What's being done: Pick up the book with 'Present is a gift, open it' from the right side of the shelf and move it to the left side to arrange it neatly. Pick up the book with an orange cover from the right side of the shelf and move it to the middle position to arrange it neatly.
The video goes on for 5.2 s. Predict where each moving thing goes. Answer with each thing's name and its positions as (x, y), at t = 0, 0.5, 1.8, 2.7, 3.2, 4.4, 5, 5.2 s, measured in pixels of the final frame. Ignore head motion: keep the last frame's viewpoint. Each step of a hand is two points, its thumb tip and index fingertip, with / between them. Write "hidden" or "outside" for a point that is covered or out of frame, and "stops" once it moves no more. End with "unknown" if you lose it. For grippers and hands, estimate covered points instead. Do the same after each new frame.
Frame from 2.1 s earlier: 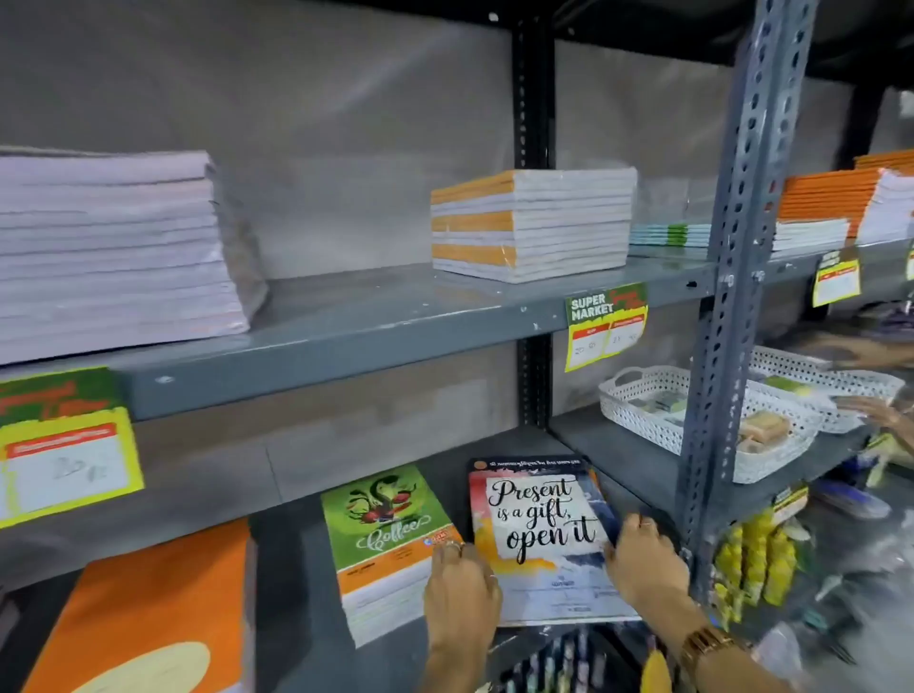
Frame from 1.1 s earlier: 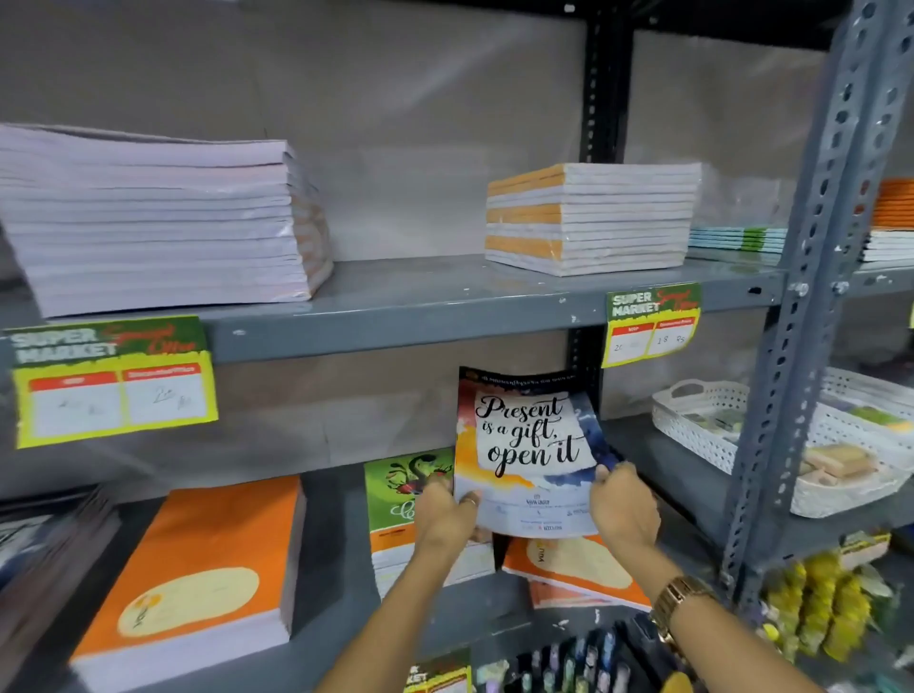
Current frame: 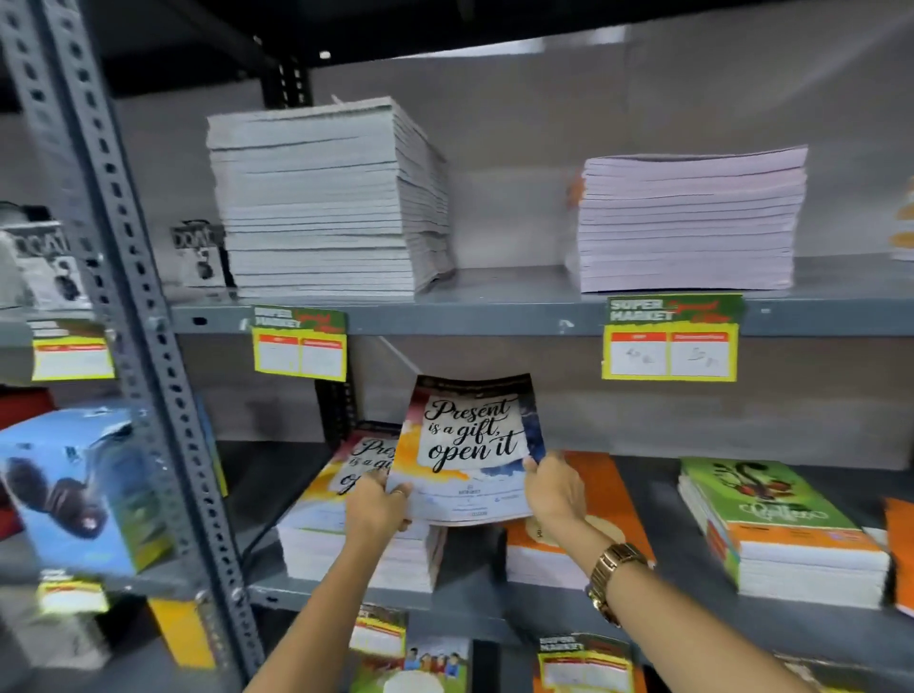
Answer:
'Present is a gift, open it' notebook: (468, 449) (403, 475) (376, 468) stops
orange notebook: (901, 550) (901, 550) (901, 550) outside outside (757, 462) (581, 483) (575, 489)
left hand: (405, 480)/(392, 496) (317, 492)/(301, 501) (506, 452)/(501, 437) outside outside (677, 533)/(703, 504) (520, 560)/(538, 528) (516, 557)/(532, 532)
right hand: (534, 454)/(545, 466) (416, 510)/(431, 500) (606, 501)/(633, 449) outside outside (847, 509)/(843, 504) (645, 514)/(643, 509) (629, 518)/(636, 522)

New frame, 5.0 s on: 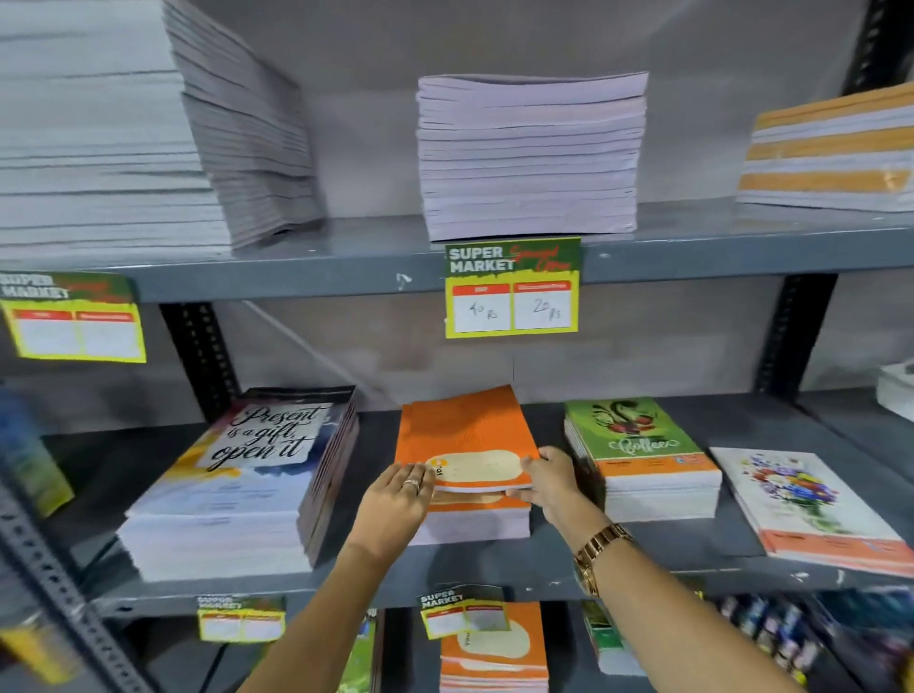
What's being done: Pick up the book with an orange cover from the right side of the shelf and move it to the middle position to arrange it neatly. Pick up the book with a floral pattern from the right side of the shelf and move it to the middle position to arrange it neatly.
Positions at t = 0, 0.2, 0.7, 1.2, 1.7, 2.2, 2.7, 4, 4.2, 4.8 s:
floral notebook: (800, 499) (800, 499) (800, 499) (800, 499) (800, 499) (804, 503) (744, 409) (635, 429) stops
floral notebook: hidden hidden hidden hidden hidden hidden (792, 502) (792, 502) (792, 502) (808, 518)
left hand: (403, 524)/(420, 490) (399, 522)/(414, 495) (442, 507)/(445, 494) (622, 500)/(623, 494) (747, 566)/(732, 520) (747, 588)/(728, 525) (689, 584)/(675, 524) (718, 583)/(700, 525) (745, 579)/(710, 522) (731, 589)/(711, 524)
right hand: (522, 463)/(522, 458) (508, 468)/(515, 471) (561, 456)/(559, 440) (760, 508)/(764, 486) (804, 577)/(814, 511) (872, 566)/(836, 535) (816, 479)/(792, 465) (794, 531)/(800, 496) (789, 557)/(801, 505) (844, 574)/(813, 537)

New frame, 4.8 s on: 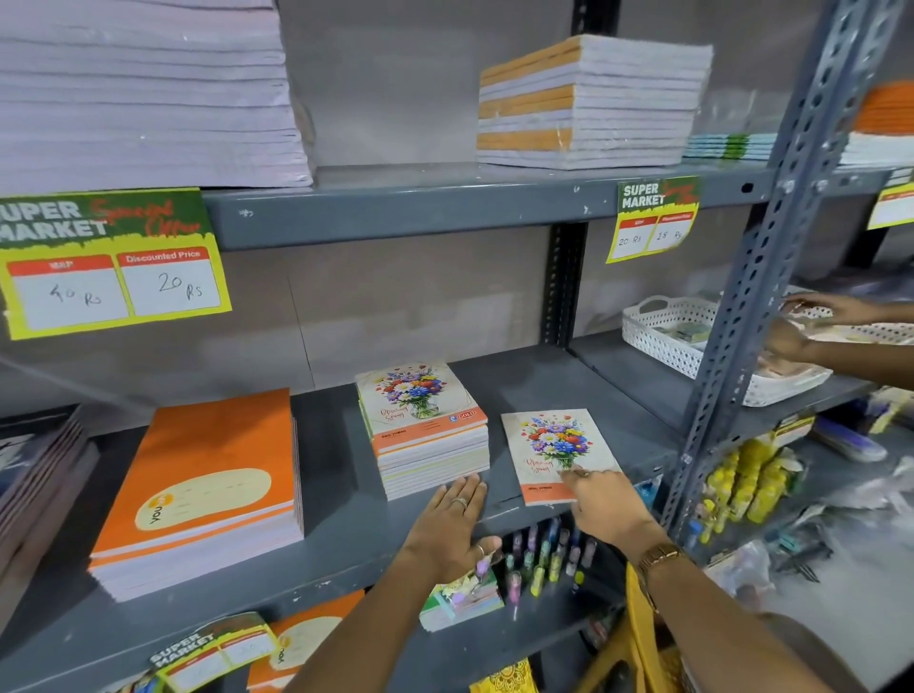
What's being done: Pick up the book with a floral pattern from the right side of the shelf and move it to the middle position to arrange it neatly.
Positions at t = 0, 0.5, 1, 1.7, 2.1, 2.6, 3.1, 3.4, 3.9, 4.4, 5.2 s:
floral notebook: (560, 450) (514, 373) (413, 392) (407, 397) (416, 397) stops
left hand: (497, 533)/(484, 476) (448, 552)/(446, 494) (391, 570)/(389, 509) (384, 506)/(368, 463) (394, 442)/(367, 414) (385, 434)/(373, 409) (377, 427)/(397, 425) (378, 427)/(397, 419) (405, 434)/(377, 400) (404, 439)/(401, 405) (395, 456)/(360, 407)
right hand: (579, 494)/(562, 466) (550, 417)/(527, 408) (439, 426)/(418, 423) (452, 407)/(437, 386) (495, 394)/(488, 390) (472, 399)/(463, 406) (471, 398)/(464, 409) (468, 398)/(468, 411) (455, 411)/(456, 385) (453, 423)/(450, 432) (443, 414)/(449, 406)

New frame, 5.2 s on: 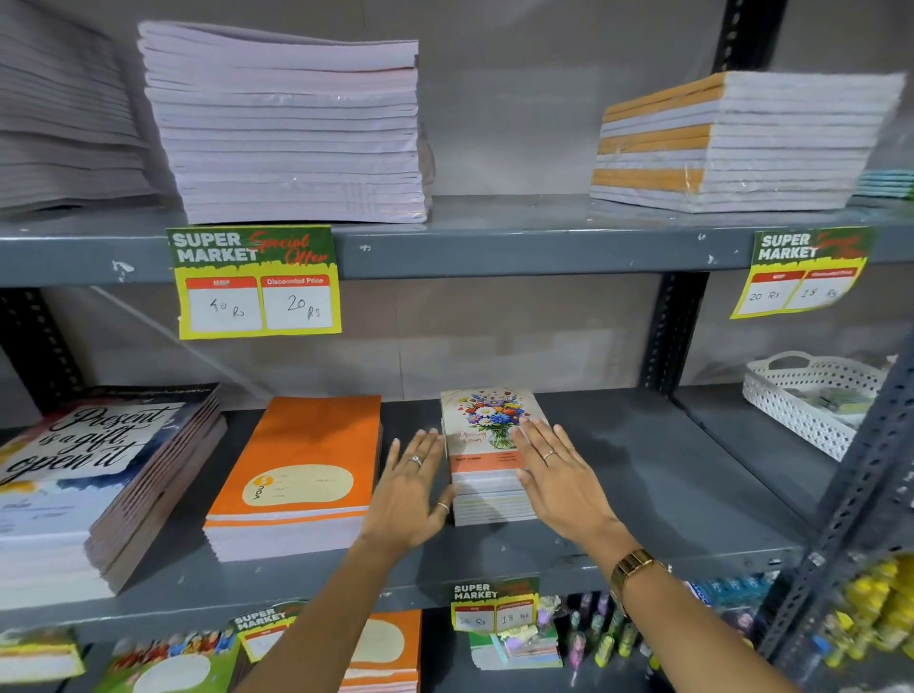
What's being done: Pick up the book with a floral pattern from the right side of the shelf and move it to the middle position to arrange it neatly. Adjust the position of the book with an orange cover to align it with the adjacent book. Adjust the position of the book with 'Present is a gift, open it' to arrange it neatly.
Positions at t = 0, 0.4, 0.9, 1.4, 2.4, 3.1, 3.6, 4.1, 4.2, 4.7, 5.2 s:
left hand: (467, 486)/(441, 429) (337, 511)/(330, 458) (265, 504)/(269, 459) (272, 516)/(273, 478) (270, 510)/(269, 473) (262, 509)/(262, 533) (104, 528)/(100, 487) outside outside outside outside
right hand: (522, 451)/(529, 442) (418, 482)/(424, 467) (314, 503)/(320, 456) (313, 507)/(342, 530) (317, 511)/(315, 467) (311, 509)/(315, 467) (179, 519)/(212, 456) (15, 539)/(45, 469) (7, 541)/(49, 474) outside/(59, 496) outside/(83, 523)

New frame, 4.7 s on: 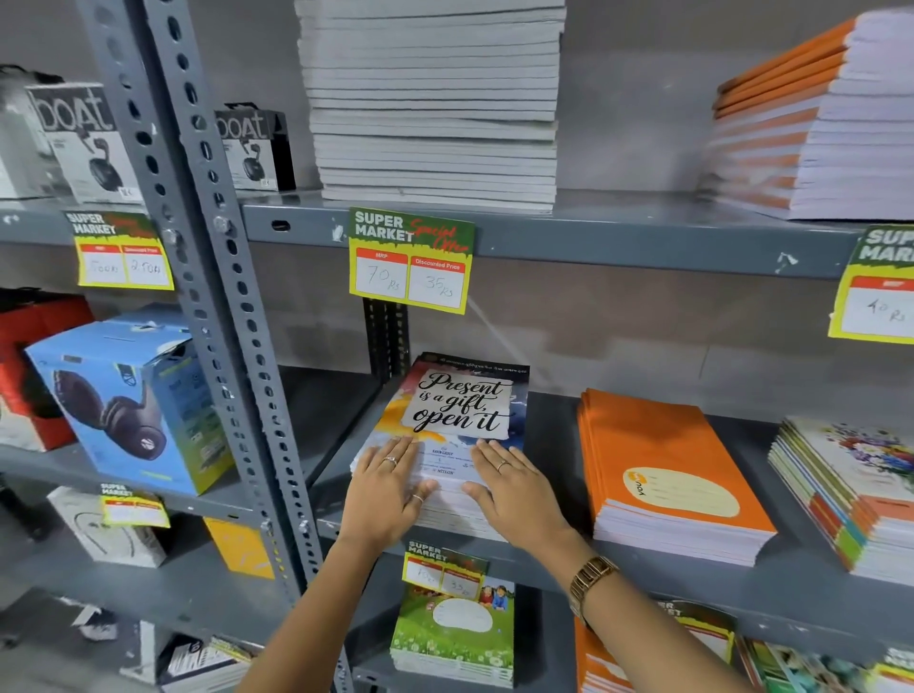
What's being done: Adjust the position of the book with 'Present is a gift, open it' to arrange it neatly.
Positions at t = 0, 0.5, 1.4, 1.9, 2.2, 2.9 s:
left hand: (438, 470)/(415, 448) (433, 465)/(411, 463) (457, 470)/(431, 456) (608, 472)/(590, 439) (622, 471)/(600, 455) (630, 473)/(597, 452)
right hand: (467, 477)/(472, 443) (467, 467)/(480, 470) (552, 461)/(549, 455) (710, 472)/(720, 450) (725, 479)/(723, 479) (728, 476)/(744, 463)

